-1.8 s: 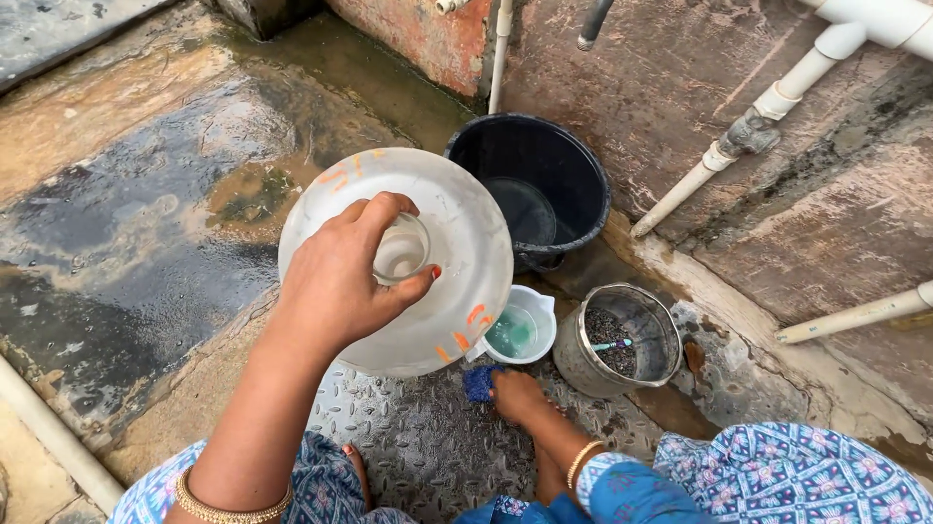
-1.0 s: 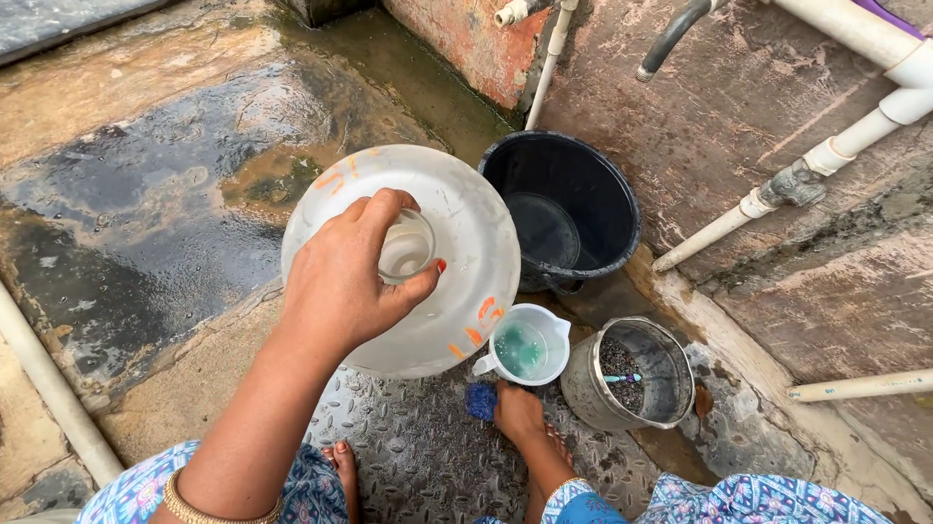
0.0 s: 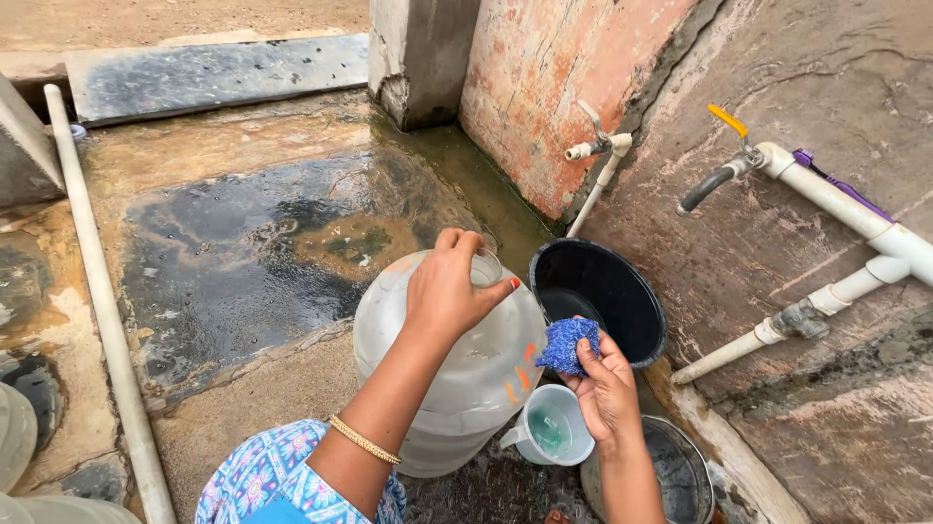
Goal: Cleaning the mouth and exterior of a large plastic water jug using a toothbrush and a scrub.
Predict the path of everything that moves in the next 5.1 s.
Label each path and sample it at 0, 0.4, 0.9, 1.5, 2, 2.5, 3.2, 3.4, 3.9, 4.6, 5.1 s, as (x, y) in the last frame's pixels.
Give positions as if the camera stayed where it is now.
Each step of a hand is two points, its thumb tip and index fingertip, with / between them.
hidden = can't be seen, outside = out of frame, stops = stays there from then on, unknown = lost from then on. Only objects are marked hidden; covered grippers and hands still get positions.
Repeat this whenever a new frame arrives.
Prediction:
large clear plastic water jug with orange markings: (446, 357) (448, 364) (448, 364) (448, 364) (448, 364) (448, 364) (437, 342) (449, 343) (436, 331) (427, 329) (418, 340)
blue scrub pad: (567, 346) (516, 349) (544, 349) (559, 338) (556, 324) (520, 329) (469, 344) (478, 345) (479, 359) (429, 243) (456, 341)
left hand: (514, 279)/(479, 245) (518, 297)/(519, 292) (547, 331)/(547, 313) (545, 327)/(533, 304) (525, 317)/(563, 296) (520, 321)/(523, 283) (474, 239)/(457, 239) (462, 244)/(444, 245) (418, 223)/(410, 225) (430, 253)/(425, 251) (391, 240)/(389, 244)
right hand: (584, 340)/(579, 325) (521, 330)/(538, 312) (558, 318)/(564, 320) (559, 349)/(573, 346) (579, 328)/(590, 298) (518, 346)/(517, 329) (457, 361)/(448, 345) (455, 368)/(441, 339) (462, 358)/(496, 324) (445, 245)/(435, 234) (470, 365)/(500, 323)

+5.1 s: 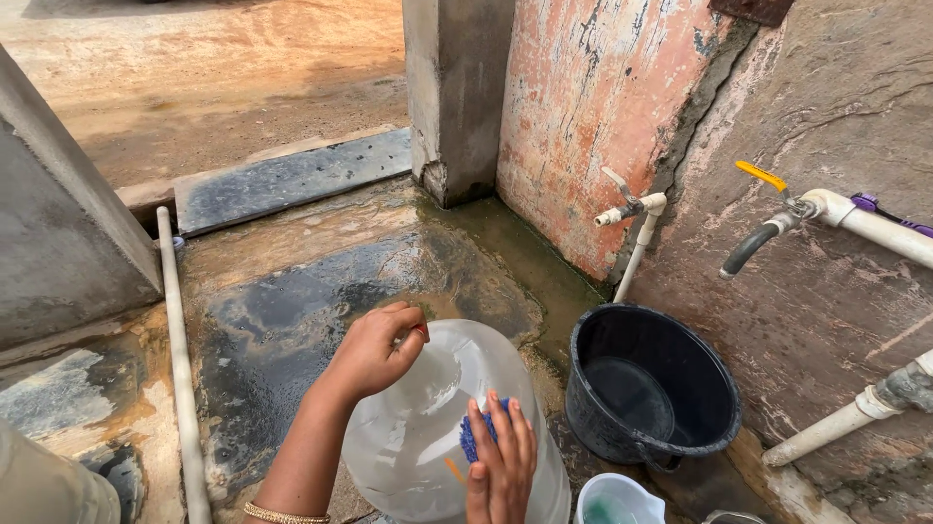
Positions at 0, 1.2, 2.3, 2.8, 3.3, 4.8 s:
large clear plastic water jug with orange markings: (445, 429) (435, 435) (436, 419) (439, 418) (436, 407) (447, 400)
blue scrub pad: (483, 432) (519, 400) (499, 419) (499, 414) (518, 402) (549, 437)
left hand: (412, 328)/(412, 331) (397, 350)/(392, 344) (388, 351)/(376, 348) (383, 357)/(378, 348) (394, 360)/(384, 340) (423, 337)/(406, 325)
right hand: (498, 460)/(530, 411) (549, 422)/(531, 372) (509, 438)/(516, 394) (509, 441)/(523, 401) (531, 469)/(542, 422) (546, 428)/(556, 390)

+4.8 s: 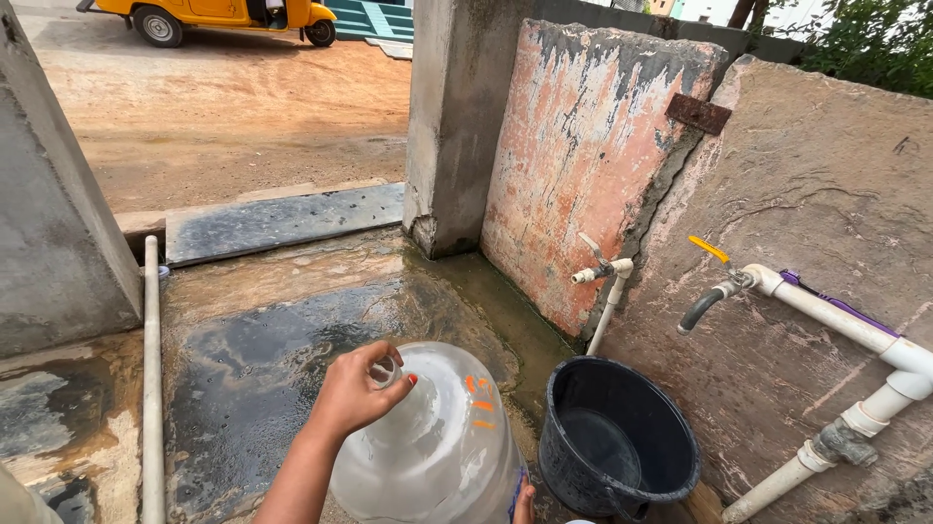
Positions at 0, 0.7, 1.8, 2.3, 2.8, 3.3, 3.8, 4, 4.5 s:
blue scrub pad: (519, 492) (498, 399) (483, 415) (441, 470) (472, 477) (516, 432) (504, 412) (497, 477) (501, 406)
left hand: (408, 379)/(393, 368) (446, 383)/(428, 375) (462, 368)/(443, 361) (444, 365)/(431, 360) (411, 356)/(401, 353) (442, 367)/(431, 362) (425, 372)/(417, 368) (416, 361)/(405, 359) (415, 371)/(409, 368)
right hand: (516, 482)/(527, 445) (511, 408)/(501, 384) (473, 444)/(478, 404) (417, 506)/(437, 453) (455, 487)/(499, 459) (517, 436)/(513, 414) (502, 423)/(494, 397) (496, 472)/(501, 444) (502, 408)/(489, 406)

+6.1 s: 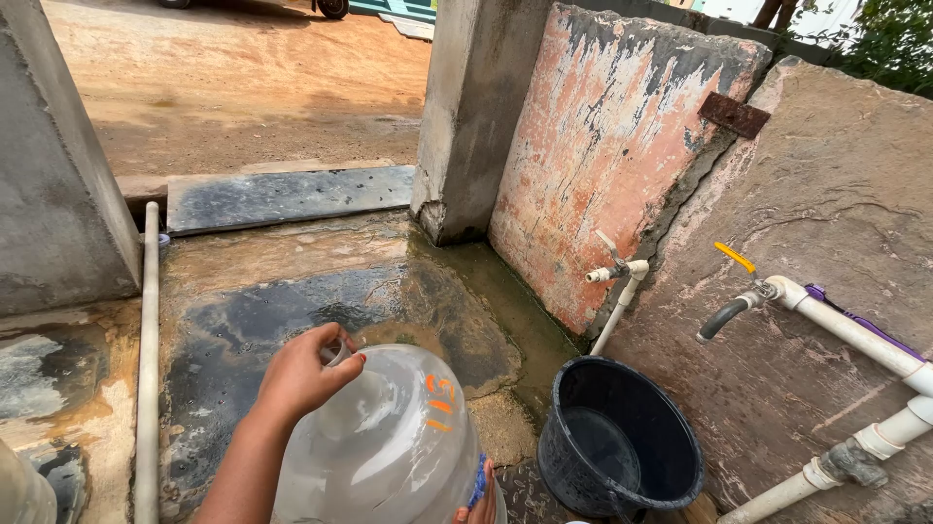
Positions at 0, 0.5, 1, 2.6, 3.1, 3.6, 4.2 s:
large clear plastic water jug with orange markings: (383, 441) (387, 444) (382, 449) (401, 456) stops
blue scrub pad: (478, 482) (469, 477) (459, 472) hidden hidden hidden (498, 480)
left hand: (361, 364)/(349, 353) (362, 366)/(351, 358) (366, 364)/(356, 352) (392, 347)/(376, 342) (402, 348)/(389, 341) (396, 344)/(386, 338) (404, 341)/(397, 334)

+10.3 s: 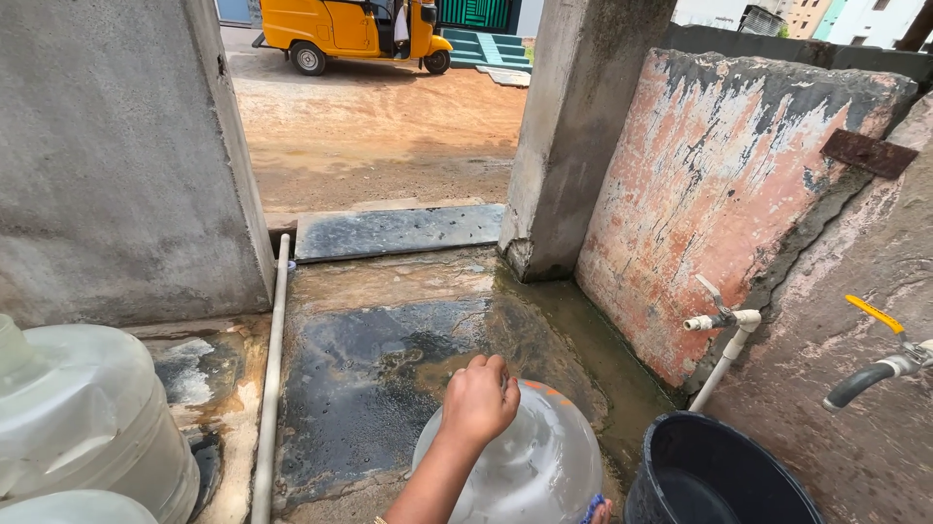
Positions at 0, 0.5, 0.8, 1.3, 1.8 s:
large clear plastic water jug with orange markings: (510, 458) (509, 465) (517, 488) (522, 487) (521, 467)
blue scrub pad: hidden hidden hidden outside (540, 458)
left hand: (509, 382)/(500, 380) (506, 381)/(497, 380) (500, 380)/(493, 377) (501, 378)/(495, 376) (526, 390)/(517, 383)

